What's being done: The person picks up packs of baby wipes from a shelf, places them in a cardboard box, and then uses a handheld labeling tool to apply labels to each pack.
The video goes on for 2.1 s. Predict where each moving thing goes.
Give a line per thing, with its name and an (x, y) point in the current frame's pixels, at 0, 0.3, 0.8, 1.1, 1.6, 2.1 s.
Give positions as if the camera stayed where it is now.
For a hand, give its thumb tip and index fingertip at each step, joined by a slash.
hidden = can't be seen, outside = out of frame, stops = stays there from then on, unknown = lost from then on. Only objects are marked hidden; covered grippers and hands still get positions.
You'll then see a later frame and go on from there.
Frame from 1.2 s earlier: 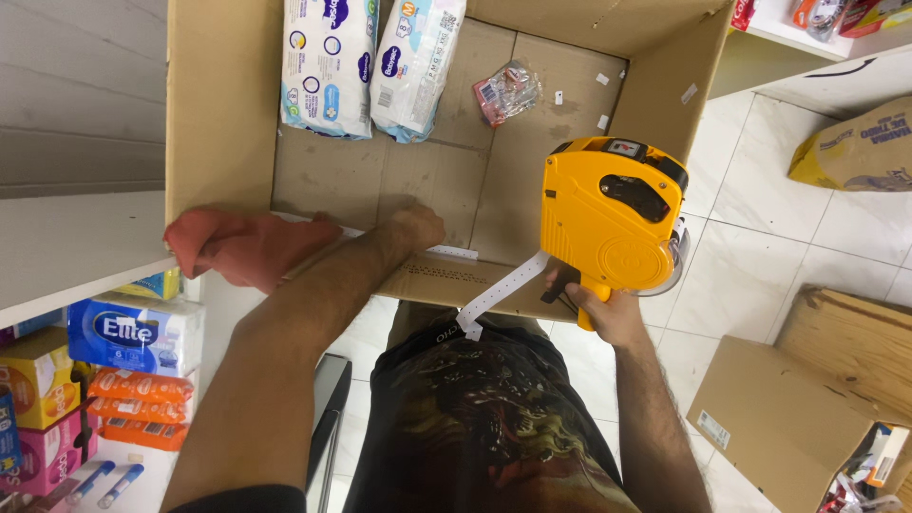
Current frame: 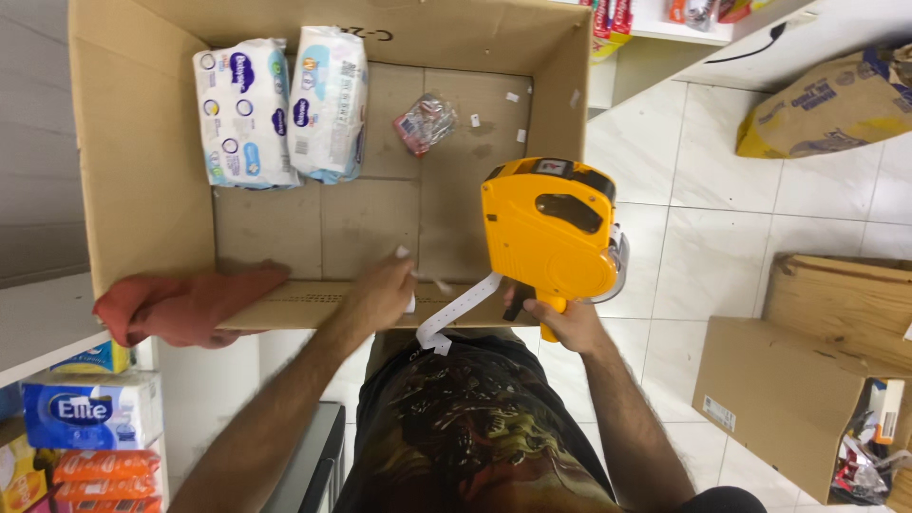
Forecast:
yellow price label gun: (550, 234) (557, 244) (570, 249) (584, 285) (615, 407) (684, 505)
loose white label backing strip: (408, 282) (382, 283) (384, 288) (417, 319) (502, 333) (689, 432)
left hand: (419, 281)/(422, 277) (441, 309)/(425, 311) (425, 297)/(415, 316) (409, 294)/(418, 305) (525, 334)/(509, 332) (696, 441)/(708, 450)
right hand: (496, 294)/(505, 280) (503, 306)/(511, 297) (518, 319)/(520, 300) (517, 346)/(520, 329) (531, 419)/(536, 424) (637, 504)/outside

